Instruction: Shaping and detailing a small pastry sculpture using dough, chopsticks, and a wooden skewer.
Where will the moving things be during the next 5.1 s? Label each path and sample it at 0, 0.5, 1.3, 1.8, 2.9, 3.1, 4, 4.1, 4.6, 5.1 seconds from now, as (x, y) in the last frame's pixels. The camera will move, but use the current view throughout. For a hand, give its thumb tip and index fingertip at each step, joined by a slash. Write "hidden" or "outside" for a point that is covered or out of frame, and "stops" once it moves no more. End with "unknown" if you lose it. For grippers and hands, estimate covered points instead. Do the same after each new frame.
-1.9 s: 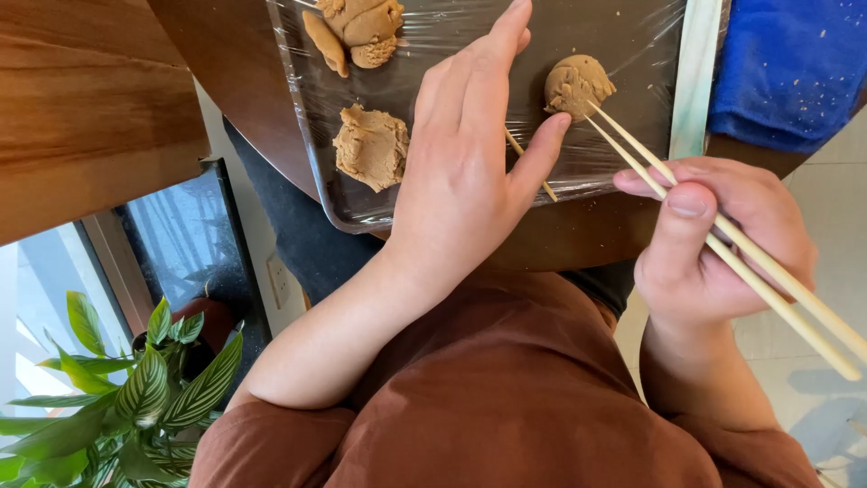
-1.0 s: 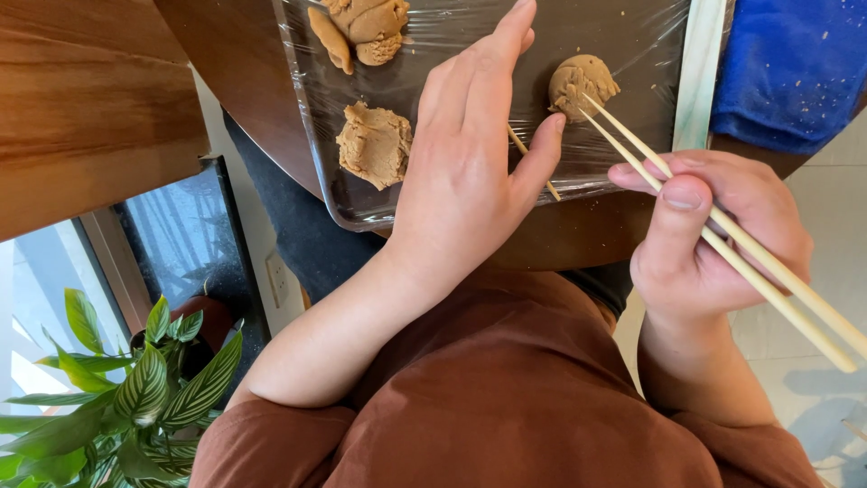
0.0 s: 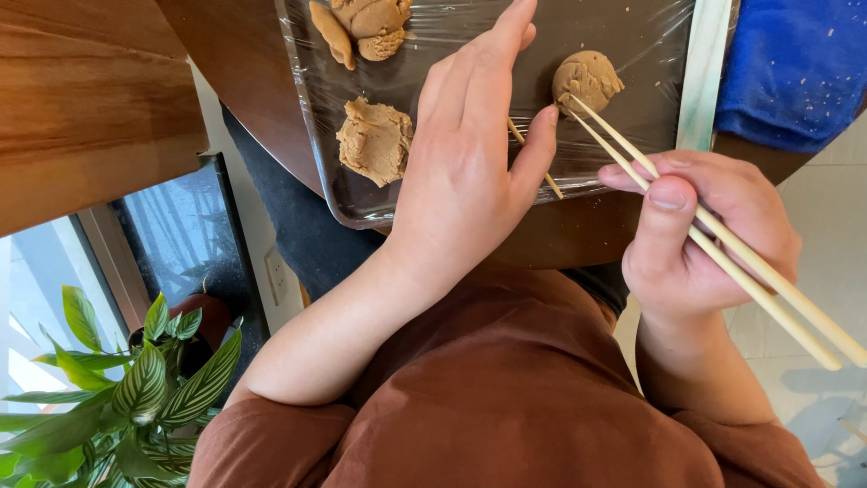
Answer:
pair of pointed wooden chopsticks: (713, 235) (722, 236) (841, 128) hidden (813, 188) (853, 194) outside outside outside outside
left hand: (542, 107)/(526, 5) (548, 108)/(526, 5) (516, 115)/(527, 10) (516, 114)/(529, 13) (531, 115)/(550, 8) (545, 120)/(570, 13) (636, 135)/outside (635, 135)/outside (618, 116)/outside (601, 111)/outside
right hand: (666, 174)/(635, 166) (681, 178)/(648, 169) outside/(858, 138) unknown

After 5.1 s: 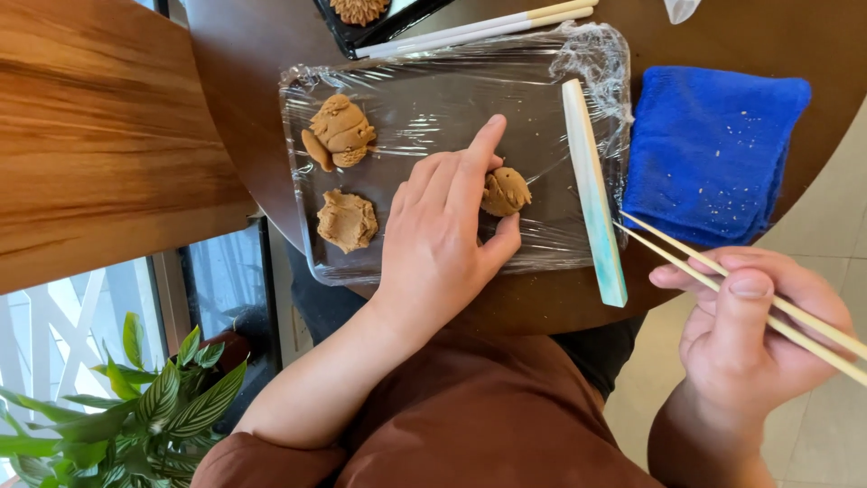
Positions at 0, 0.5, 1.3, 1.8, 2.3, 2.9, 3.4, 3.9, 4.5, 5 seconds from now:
pair of pointed wooden chopsticks: (752, 298) (578, 208) (554, 196) stops
round textured dough sculpture: (504, 192) (481, 203) stops
rough flattened dough lump: (347, 221) (347, 221) (348, 221) (356, 241) (342, 256) (340, 256) (366, 244) (361, 229) stops
tiny dough piece: hidden hidden hidden hidden hidden hidden (433, 245) hidden hidden (461, 306)
left hand: (501, 211)/(497, 125) (467, 252)/(456, 151) (350, 238)/(321, 217) (360, 256)/(340, 228) (349, 264)/(335, 245) (345, 269)/(322, 243) (358, 260)/(346, 224) (381, 290)/(375, 261) (403, 302)/(405, 289) (372, 250)/(369, 230)
right hand: (744, 267)/(723, 260) (552, 168)/(560, 184) (572, 236)/(531, 198) (374, 298)/(366, 263) (362, 270)/(348, 250) (367, 284)/(356, 257) (437, 264)/(432, 227) (415, 296)/(402, 276) (416, 318)/(409, 300) (467, 319)/(466, 301)

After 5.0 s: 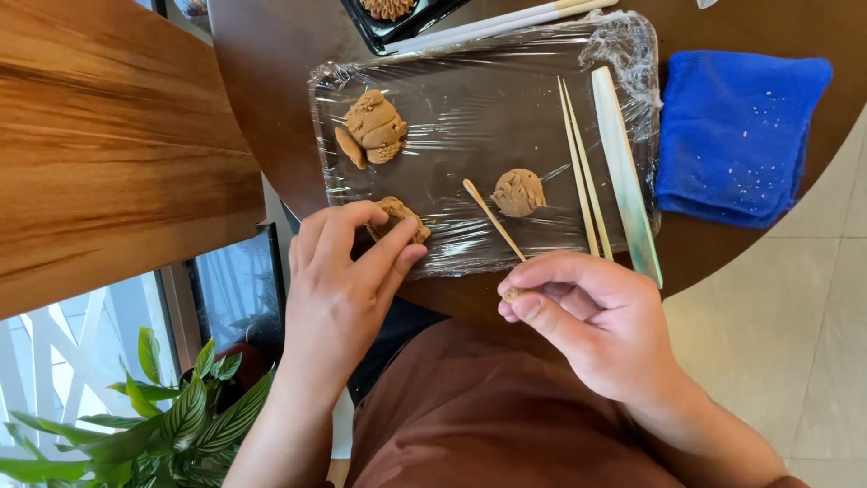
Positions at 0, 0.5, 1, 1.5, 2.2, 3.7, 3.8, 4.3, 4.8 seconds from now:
tiny dough piece: (512, 294) (517, 296) (521, 298) (526, 300) hidden hidden hidden hidden (512, 485)
left hand: (414, 244)/(411, 224) (466, 304)/(469, 286) (462, 313)/(459, 291) (401, 241)/(398, 231) (471, 314)/(495, 268) (456, 344)/(557, 262) (444, 364)/(553, 273) (492, 387)/(580, 332) (467, 408)/(595, 382)
right hand: (519, 307)/(517, 289) (499, 301)/(480, 282) (479, 328)/(477, 302) (517, 323)/(518, 289) (507, 319)/(513, 295) outside/(358, 374) outside/(355, 417) outside/(495, 486) outside

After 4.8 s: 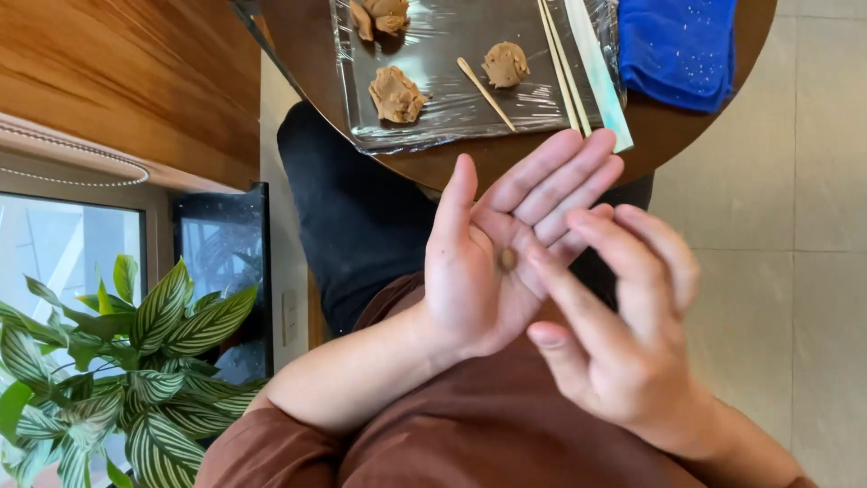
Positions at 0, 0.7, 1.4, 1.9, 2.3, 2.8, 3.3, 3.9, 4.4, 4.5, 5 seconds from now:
tiny dough piece: (507, 258) hidden hidden (486, 262) (486, 264) (499, 254) (485, 225) (471, 197) (468, 167) (469, 170) (476, 185)
left hand: (466, 158)/(576, 136) (360, 217)/(452, 97) (372, 183)/(497, 98) (396, 178)/(519, 113) (401, 193)/(511, 119) (438, 167)/(548, 128) (402, 182)/(496, 116) (394, 141)/(488, 100) (404, 125)/(487, 84) (404, 126)/(489, 86) (416, 138)/(505, 100)
right hand: (546, 334)/(538, 253) (478, 350)/(468, 249) (488, 366)/(480, 260) (529, 287)/(528, 270) (504, 287)/(511, 255) (517, 244)/(505, 238) (536, 263)/(468, 228) (504, 225)/(459, 200) (518, 176)/(477, 176) (513, 174)/(469, 172) (490, 203)/(470, 189)

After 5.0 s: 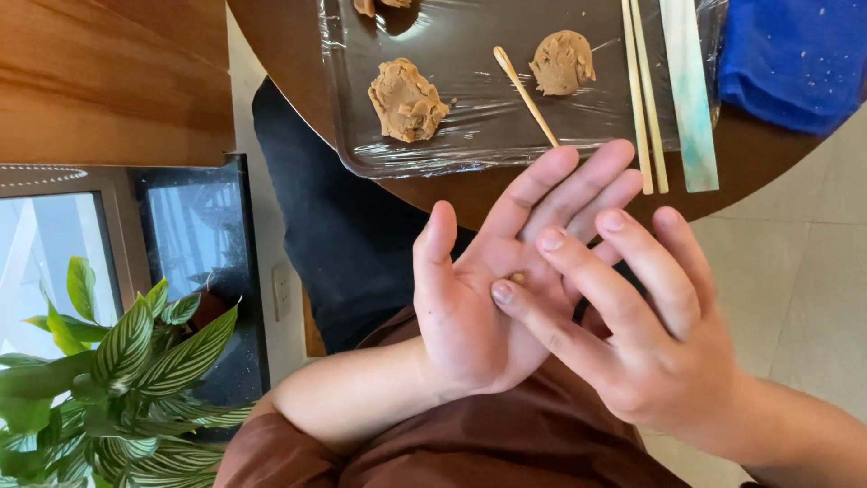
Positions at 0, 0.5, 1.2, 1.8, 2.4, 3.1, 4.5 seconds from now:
round textured dough sculpture: (562, 62) (562, 62) (562, 62) (562, 62) (562, 62) (562, 62) (614, 240)
tiny dough piece: (518, 278) (520, 300) (527, 302) (531, 301) (595, 283) (734, 151) (683, 223)
left hand: (437, 205)/(567, 153) (440, 221)/(570, 168) (436, 220)/(564, 154) (443, 211)/(579, 153) (520, 228)/(567, 171) (584, 101)/outside (617, 269)/(667, 160)
right hand: (532, 297)/(508, 282) (579, 317)/(550, 280) (531, 384)/(515, 308) (588, 345)/(567, 298) (607, 283)/(605, 266) (744, 152)/(749, 131) (688, 222)/(691, 197)

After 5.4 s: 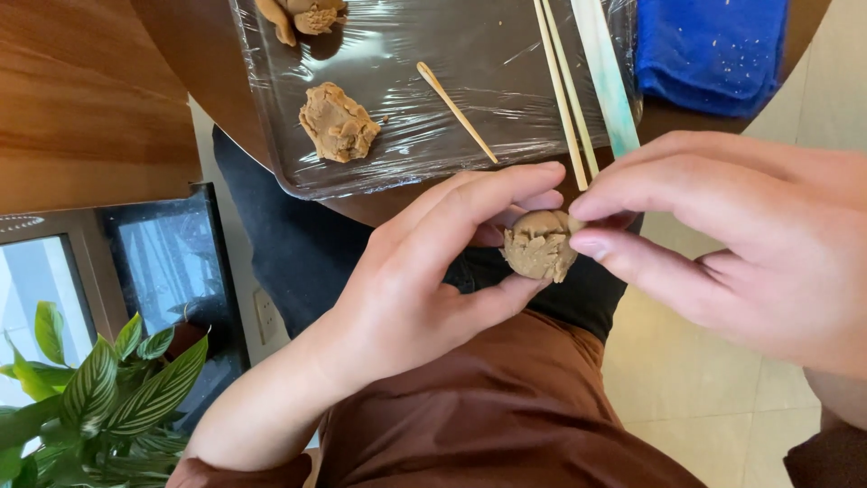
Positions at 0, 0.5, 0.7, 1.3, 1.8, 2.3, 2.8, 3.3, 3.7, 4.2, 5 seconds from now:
round textured dough sculpture: (539, 245) (545, 252) (544, 255) (549, 272) (553, 290) (556, 301) (564, 302) (568, 299) (567, 299) (569, 300) (583, 308)
tiny dough piece: (574, 225) (580, 231) (578, 238) (583, 255) (586, 269) (591, 284) hidden hidden hidden hidden hidden
left hand: (545, 272)/(552, 179) (547, 275)/(559, 186) (545, 280)/(561, 199) (553, 295)/(566, 222) (559, 315)/(575, 264) (566, 320)/(588, 269) (569, 321)/(585, 276) (565, 343)/(584, 299) (558, 335)/(575, 299) (555, 337)/(579, 299) (546, 349)/(586, 311)
right hand: (572, 233)/(577, 205) (589, 235)/(576, 210) (588, 239)/(576, 218) (601, 249)/(576, 233) (598, 278)/(590, 250) (599, 293)/(599, 254) (620, 304)/(634, 281) (592, 302)/(614, 305) (600, 304)/(626, 288) (595, 310)/(615, 287) (594, 318)/(609, 297)

